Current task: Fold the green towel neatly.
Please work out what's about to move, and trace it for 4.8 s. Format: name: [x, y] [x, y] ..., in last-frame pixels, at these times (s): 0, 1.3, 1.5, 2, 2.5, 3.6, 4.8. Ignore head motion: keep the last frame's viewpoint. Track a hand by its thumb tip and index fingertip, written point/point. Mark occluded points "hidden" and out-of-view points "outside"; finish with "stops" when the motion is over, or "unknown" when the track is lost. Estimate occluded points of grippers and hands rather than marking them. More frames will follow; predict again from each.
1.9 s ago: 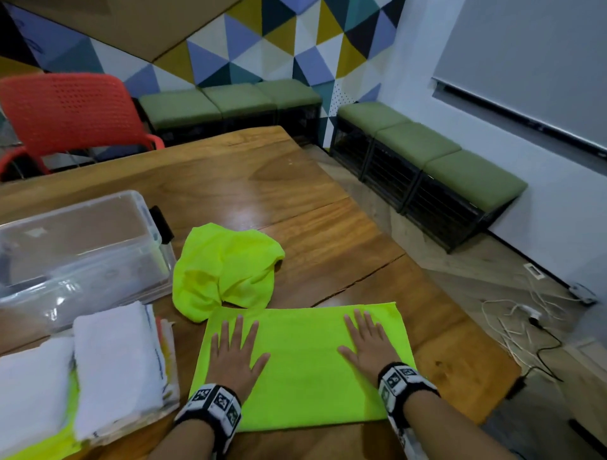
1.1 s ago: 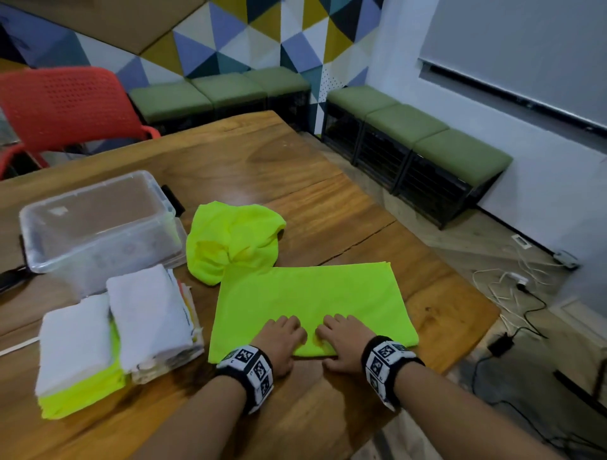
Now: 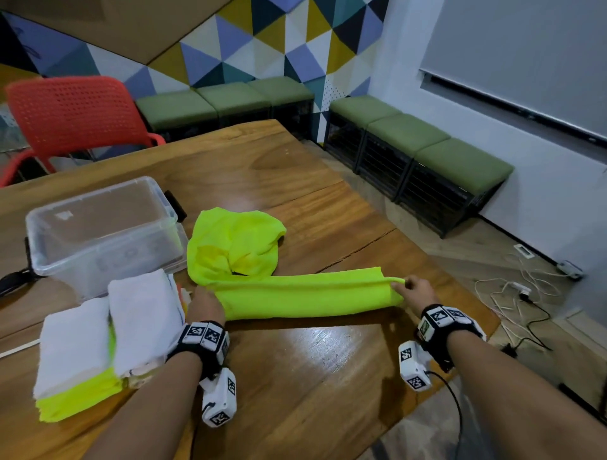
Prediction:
left hand: [210, 297]/[205, 296] [218, 283]/[212, 254] [278, 294]/[278, 275] [250, 294]/[247, 281] [236, 273]/[235, 270] [272, 289]/[258, 285] [225, 301]/[214, 287]
right hand: [393, 284]/[398, 287] [361, 254]/[367, 245] [313, 285]/[309, 263] [355, 275]/[346, 256] [370, 262]/[371, 258] [318, 285]/[323, 268] [329, 284]/[325, 263]

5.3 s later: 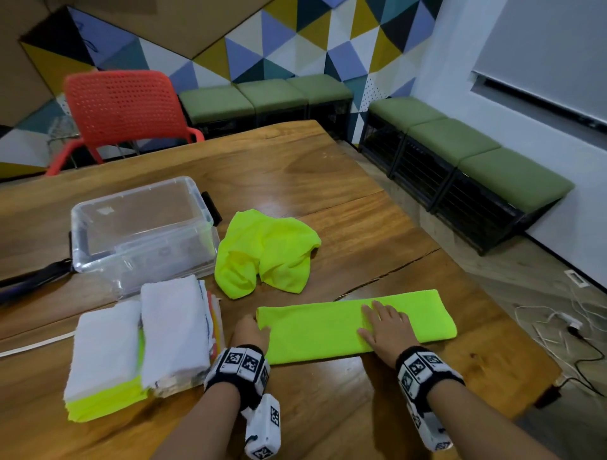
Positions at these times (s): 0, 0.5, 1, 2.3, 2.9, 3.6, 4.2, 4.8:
neon green towel: [351, 328] [333, 325] [336, 326] [353, 325] [304, 332] [336, 349] [328, 346] [318, 343]
left hand: [265, 326]/[251, 321] [235, 312]/[229, 302] [263, 297]/[253, 296] [299, 316]/[278, 300] [263, 299]/[248, 285] [327, 345]/[295, 320] [316, 319]/[304, 295] [319, 329]/[309, 304]
right hand: [356, 327]/[363, 301] [281, 362]/[283, 302] [296, 290]/[299, 303] [339, 321]/[332, 303] [274, 336]/[262, 327] [361, 346]/[359, 333] [342, 361]/[356, 339] [320, 327]/[324, 328]

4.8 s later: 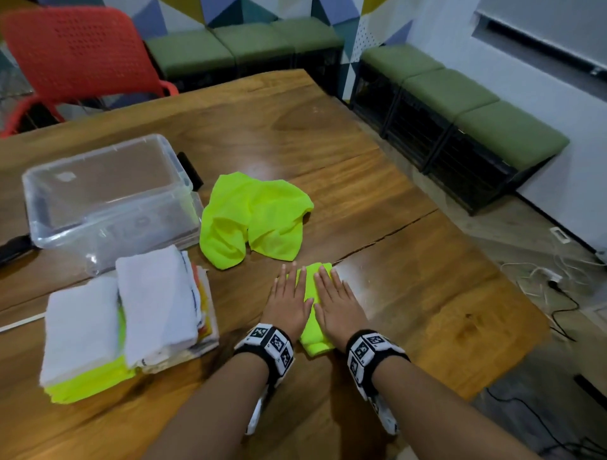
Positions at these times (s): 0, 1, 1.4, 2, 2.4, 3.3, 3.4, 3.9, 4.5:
neon green towel: [314, 309] [322, 312] [321, 309] [323, 322] [248, 289] [72, 336] [73, 334] [59, 339] [59, 339]
left hand: [314, 296]/[303, 271] [317, 320]/[306, 289] [313, 300]/[300, 274] [314, 310]/[288, 290] [245, 267]/[219, 237] [68, 328]/[58, 293] [68, 330]/[60, 293] [56, 299]/[30, 259] [210, 317]/[202, 290]
right hand: [315, 294]/[319, 294] [341, 318]/[334, 290] [324, 309]/[324, 276] [333, 313]/[343, 303] [280, 266]/[292, 250] [111, 298]/[129, 274] [99, 297]/[131, 276] [153, 261]/[161, 245] [276, 274]/[275, 269]

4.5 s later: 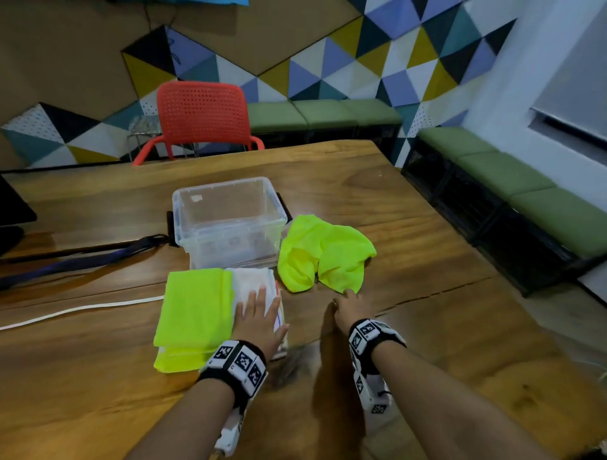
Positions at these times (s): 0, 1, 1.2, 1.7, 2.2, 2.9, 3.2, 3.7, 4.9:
neon green towel: [324, 252] [354, 301] [353, 302] [369, 308] [358, 274] [367, 299] [361, 296] [366, 300] [383, 281]
left hand: [290, 325]/[278, 305] [333, 336]/[337, 331] [331, 329]/[334, 319] [366, 249]/[366, 242] [294, 222]/[283, 223] [352, 295]/[367, 298] [379, 319]/[371, 295] [351, 282]/[358, 275] [342, 172]/[347, 165]
right hand: [340, 305]/[336, 301] [368, 348]/[360, 345] [369, 339]/[354, 330] [417, 289]/[410, 287] [468, 280]/[461, 272] [391, 301]/[379, 290] [377, 297]/[379, 303] [393, 313]/[396, 310] [484, 198]/[478, 189]

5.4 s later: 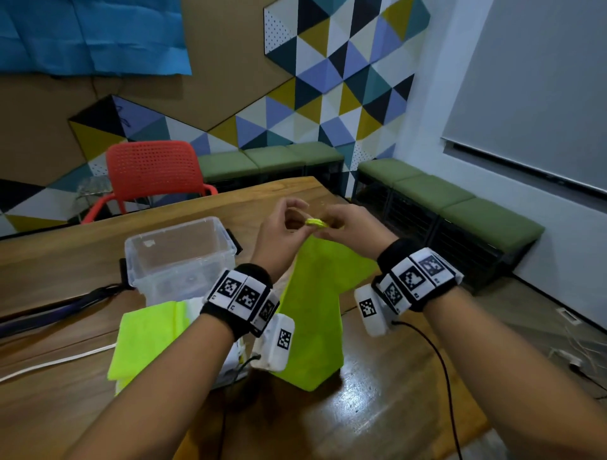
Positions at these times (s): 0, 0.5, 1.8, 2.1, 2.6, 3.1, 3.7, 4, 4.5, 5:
neon green towel: [315, 304] [328, 275] [344, 351] [345, 351] [343, 351] [342, 338] [341, 325] [341, 325] [340, 312] [341, 307]
left hand: [314, 224]/[307, 208] [308, 280]/[309, 266] [267, 314]/[262, 312] [271, 309]/[266, 306] [262, 310]/[264, 310] [323, 333]/[312, 336] [329, 370]/[321, 345] [309, 348]/[316, 336] [265, 312]/[264, 312] [267, 286]/[263, 285]
right hand: [314, 233]/[323, 236] [332, 176]/[334, 184] [337, 344]/[327, 320] [333, 361]/[325, 327] [331, 360]/[325, 328] [341, 325]/[340, 312] [342, 353]/[347, 340] [357, 358]/[351, 344] [417, 327]/[411, 324] [411, 300]/[413, 299]

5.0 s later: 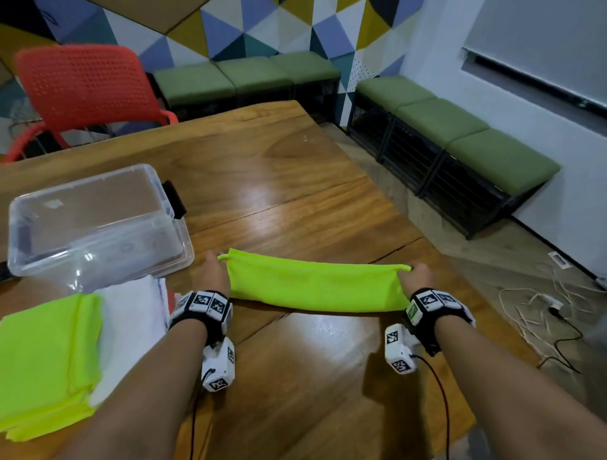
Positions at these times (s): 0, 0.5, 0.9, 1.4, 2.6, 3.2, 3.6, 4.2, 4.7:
neon green towel: [316, 285] [299, 283] [302, 286] [302, 286] [309, 290] [292, 290] [299, 288] [309, 290] [313, 291]
left hand: [220, 261]/[218, 256] [205, 265]/[199, 263] [209, 271]/[205, 262] [288, 276]/[283, 253] [227, 286]/[208, 284] [205, 254]/[195, 250] [277, 281]/[270, 270] [280, 281]/[270, 275] [266, 282]/[244, 268]
right hand: [404, 275]/[407, 271] [386, 265]/[387, 265] [386, 270]/[387, 269] [304, 283]/[310, 269] [257, 307]/[264, 265] [234, 303]/[246, 266] [288, 254]/[281, 275] [306, 281]/[305, 282] [301, 285]/[311, 276]

